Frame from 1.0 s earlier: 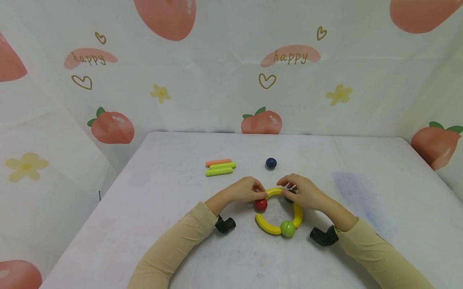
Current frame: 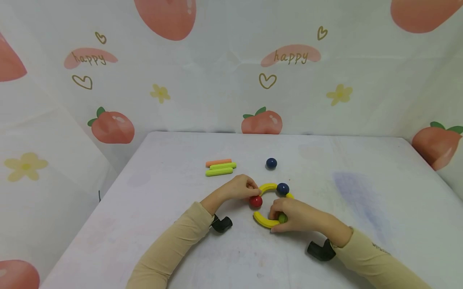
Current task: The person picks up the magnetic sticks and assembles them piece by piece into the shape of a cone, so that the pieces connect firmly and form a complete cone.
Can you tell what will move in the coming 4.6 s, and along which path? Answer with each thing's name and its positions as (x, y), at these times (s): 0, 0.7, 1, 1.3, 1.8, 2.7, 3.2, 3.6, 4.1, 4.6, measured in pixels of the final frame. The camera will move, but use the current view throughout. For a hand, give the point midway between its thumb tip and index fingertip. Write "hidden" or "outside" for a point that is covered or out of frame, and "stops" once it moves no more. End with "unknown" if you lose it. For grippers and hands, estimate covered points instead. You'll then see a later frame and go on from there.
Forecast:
left hand: (257, 194) (256, 195) (256, 195) (258, 192) (262, 200) (257, 198) (233, 171) (222, 172) (221, 176) (227, 173)
right hand: (271, 229) (272, 225) (271, 224) (274, 218) (287, 202) stops

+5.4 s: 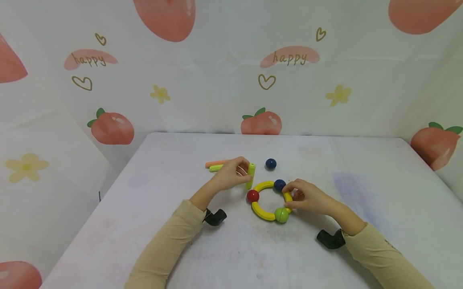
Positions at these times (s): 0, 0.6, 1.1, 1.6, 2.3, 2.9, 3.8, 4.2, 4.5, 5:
lime green magnetic stick: (250, 177) (271, 172) (282, 173) (282, 173) (282, 173) (285, 173) stops
lime green magnetic stick: (218, 167) (218, 167) (218, 167) (218, 167) (218, 167) (218, 167) (225, 166) (223, 172) (224, 172) (231, 169)
left hand: (249, 174) (270, 170) (281, 171) (281, 172) (266, 172) (243, 166) (222, 166) (219, 173) (220, 174) (228, 172)

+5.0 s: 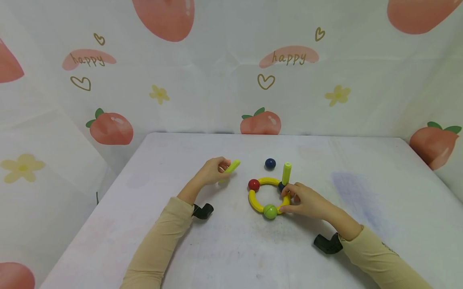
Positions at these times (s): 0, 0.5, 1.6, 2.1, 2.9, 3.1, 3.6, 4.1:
lime green magnetic stick: (230, 169) (245, 168) (254, 171) (254, 172) (254, 172) (253, 172) (255, 171) (257, 170)
left hand: (228, 172) (243, 170) (254, 174) (254, 174) (254, 175) (254, 175) (248, 174) (234, 166)
right hand: (280, 206) (280, 205) (280, 205) (283, 205) (285, 190) (282, 191) stops

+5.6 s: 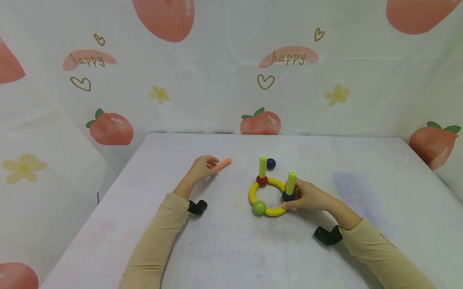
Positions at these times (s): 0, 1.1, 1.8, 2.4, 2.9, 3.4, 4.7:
ring of yellow curved magnetic sticks and balls: (269, 197) (269, 197) (269, 197) (269, 197) (269, 197) (269, 197) (255, 192)
lime green magnetic stick: (291, 183) (291, 183) (291, 183) (291, 183) (291, 183) (291, 183) (268, 188)
orange magnetic stick: (221, 165) (234, 165) (249, 181) (258, 191) (259, 192) (259, 193) (237, 177)
left hand: (216, 167) (230, 171) (250, 187) (260, 197) (261, 199) (264, 204) (238, 191)

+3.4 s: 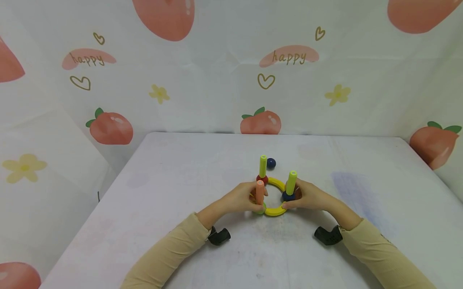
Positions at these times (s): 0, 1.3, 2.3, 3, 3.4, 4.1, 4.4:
ring of yellow curved magnetic sticks and balls: (269, 197) (255, 192) stops
lime green magnetic stick: (291, 183) (268, 188) (262, 184) stops
orange magnetic stick: (260, 193) (237, 177) (233, 172) (234, 173) (234, 173) (234, 173) (237, 174)
dark blue magnetic ball: (271, 163) (271, 163) (271, 163) (270, 163) (272, 163) (277, 156) (277, 151)
left hand: (264, 204) (238, 191) (232, 187) stops
right hand: (283, 199) (279, 199) (272, 164) (267, 163) (269, 164) (274, 156) (275, 151)

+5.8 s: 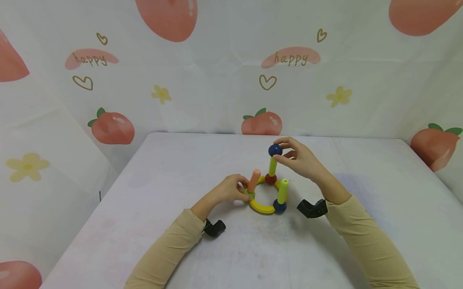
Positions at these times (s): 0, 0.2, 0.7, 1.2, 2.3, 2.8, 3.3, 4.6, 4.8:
lime green magnetic stick: (273, 166) (273, 166) (273, 166) (273, 167) (272, 171) (271, 175) stops
dark blue magnetic ball: (275, 150) (275, 151) (276, 151) (275, 152) (272, 161) (270, 166) stops
left hand: (249, 196) (251, 196) (253, 185) (257, 179) (262, 179) (262, 179) (261, 180) (259, 184) (259, 185)
right hand: (273, 151) (274, 149) (276, 148) (275, 150) (272, 161) (270, 165) (269, 167) (284, 192) (282, 191)

